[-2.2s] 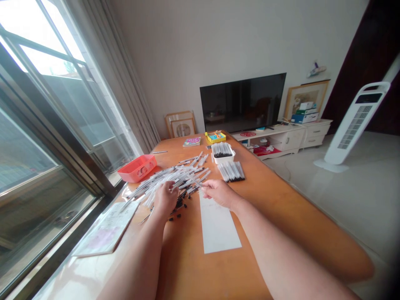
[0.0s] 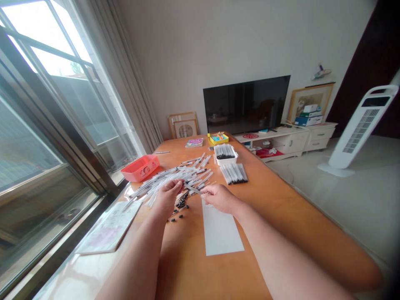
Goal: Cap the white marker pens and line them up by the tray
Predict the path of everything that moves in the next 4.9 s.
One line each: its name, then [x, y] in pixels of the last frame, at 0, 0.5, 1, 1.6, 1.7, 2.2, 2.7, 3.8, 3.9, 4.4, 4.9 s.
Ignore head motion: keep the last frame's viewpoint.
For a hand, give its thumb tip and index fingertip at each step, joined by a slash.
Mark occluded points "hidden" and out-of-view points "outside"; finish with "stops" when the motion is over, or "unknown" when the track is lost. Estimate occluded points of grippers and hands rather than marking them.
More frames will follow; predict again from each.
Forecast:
white marker pen: [200, 192] [198, 191] [197, 190] [193, 190] stops
left hand: [184, 182]/[184, 184] [187, 182]/[186, 184] [184, 182]/[184, 183] [179, 180]/[181, 182] [179, 179]/[180, 181] [176, 178]/[184, 179] [175, 178]/[181, 178] [174, 178]/[178, 180] [175, 178]/[178, 178] [177, 179]/[180, 177] [176, 178]/[177, 182]
right hand: [203, 197]/[204, 201] [204, 196]/[202, 200] [201, 195]/[204, 198] [198, 192]/[200, 196] [197, 193]/[199, 194] [193, 192]/[194, 195] [193, 192]/[195, 195] [192, 193]/[197, 193] [195, 189]/[199, 193] [194, 189]/[200, 194] [197, 185]/[198, 198]

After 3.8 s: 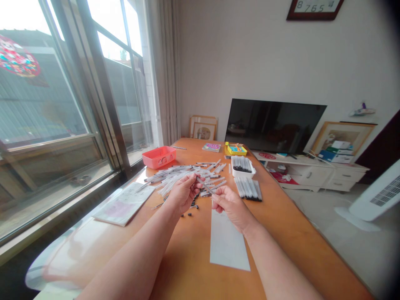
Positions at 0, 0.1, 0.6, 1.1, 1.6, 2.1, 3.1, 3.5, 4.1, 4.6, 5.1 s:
white marker pen: [208, 190] [209, 189] [210, 189] [211, 190] [211, 190] [212, 191] [219, 196] [219, 192] [236, 189] [238, 187] [238, 187]
left hand: [198, 175]/[200, 177] [198, 175]/[200, 176] [199, 177]/[202, 176] [199, 175]/[199, 179] [201, 177]/[199, 181] [200, 177]/[201, 177] [203, 178]/[205, 178] [204, 179]/[205, 180] [202, 204]/[208, 201] [212, 205]/[223, 198] [213, 198]/[218, 196]
right hand: [213, 194]/[215, 195] [216, 192]/[217, 197] [215, 191]/[217, 197] [218, 188]/[215, 201] [216, 189]/[215, 198] [219, 189]/[215, 202] [221, 190]/[215, 199] [219, 194]/[220, 201] [233, 186]/[237, 191] [233, 187]/[235, 190] [233, 186]/[236, 187]

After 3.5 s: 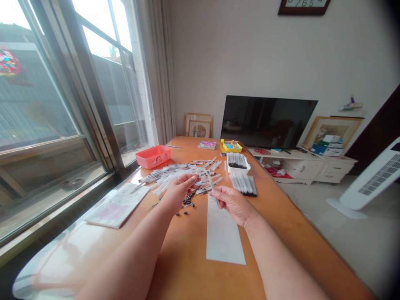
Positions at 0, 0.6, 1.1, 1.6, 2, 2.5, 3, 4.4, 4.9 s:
white marker pen: [212, 189] [230, 186] [232, 183] [231, 183] [220, 183] [217, 183] [211, 187] [206, 186] [216, 183]
small black pen cap: hidden hidden hidden [209, 190] [200, 186] [201, 186] [199, 184] [191, 181] hidden
left hand: [198, 177]/[199, 178] [197, 202]/[203, 199] [207, 203]/[218, 195] [208, 195]/[212, 193] [201, 185]/[200, 181] [204, 188]/[204, 183] [199, 184]/[201, 182] [191, 178]/[191, 177] [191, 177]/[187, 173]
right hand: [213, 191]/[214, 198] [227, 183]/[231, 187] [227, 183]/[230, 187] [227, 183]/[231, 183] [226, 179]/[226, 180] [219, 183]/[218, 181] [219, 181]/[213, 186] [221, 180]/[215, 186] [224, 183]/[223, 190]

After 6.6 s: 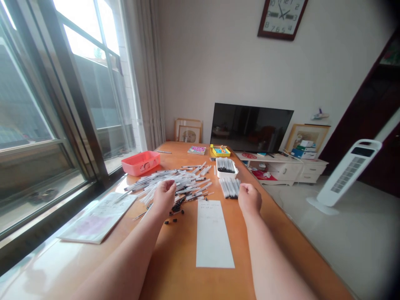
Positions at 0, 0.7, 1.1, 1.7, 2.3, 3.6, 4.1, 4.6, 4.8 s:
white marker pen: hidden hidden hidden [192, 191] [177, 173] [173, 175] [193, 188] stops
thin pen refill: hidden hidden hidden hidden hidden [191, 181] [216, 178] stops
left hand: [177, 184]/[176, 182] [179, 194]/[182, 196] [185, 190]/[186, 191] [196, 193]/[196, 188] [180, 180]/[179, 183] [176, 181]/[176, 186] [190, 194]/[189, 197] stops
right hand: [244, 188]/[241, 186] [228, 189]/[225, 189] [221, 189]/[217, 190] [215, 187]/[214, 191] [205, 197]/[202, 197] [194, 182]/[194, 182] [222, 175]/[226, 175] [225, 174]/[228, 174] [226, 174]/[230, 174]

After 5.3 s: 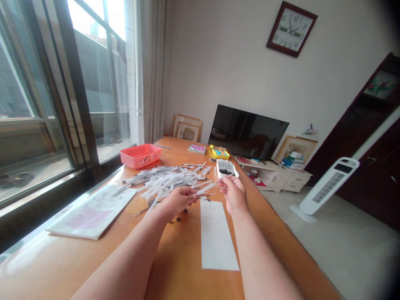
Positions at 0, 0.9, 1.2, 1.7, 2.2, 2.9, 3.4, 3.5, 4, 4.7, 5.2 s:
thin pen refill: [221, 181] [205, 197] [209, 194] [216, 182] [216, 181] [214, 183] hidden hidden hidden hidden hidden
right hand: [224, 178]/[225, 179] [209, 200]/[211, 201] [214, 186]/[216, 187] [219, 181]/[221, 181] [218, 181]/[219, 181] [217, 182]/[217, 181] [216, 181]/[221, 189] [216, 181]/[223, 191] [220, 177]/[216, 185] [218, 178]/[217, 186] [218, 178]/[219, 187]

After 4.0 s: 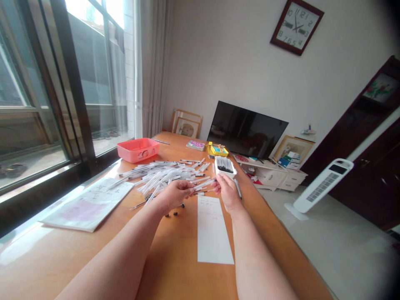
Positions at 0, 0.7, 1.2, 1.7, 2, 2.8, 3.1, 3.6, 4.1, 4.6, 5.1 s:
white marker pen: [204, 185] [203, 184] [205, 185] [207, 185] [207, 185] [206, 184] [205, 185] [206, 186] [214, 188] [212, 189] [212, 183]
left hand: [197, 192]/[196, 193] [197, 191]/[195, 192] [201, 189]/[196, 198] [204, 190]/[201, 200] [204, 192]/[199, 199] [202, 189]/[200, 198] [201, 191]/[197, 196] [201, 188]/[197, 194] [199, 200]/[207, 190] [197, 201]/[203, 200] [192, 182]/[189, 182]
right hand: [218, 174]/[214, 181] [216, 175]/[214, 183] [216, 174]/[217, 183] [216, 174]/[216, 183] [220, 171]/[215, 180] [215, 174]/[214, 180] [213, 174]/[214, 182] [210, 175]/[209, 182] [225, 176]/[223, 183] [221, 177]/[219, 183] [223, 173]/[222, 178]

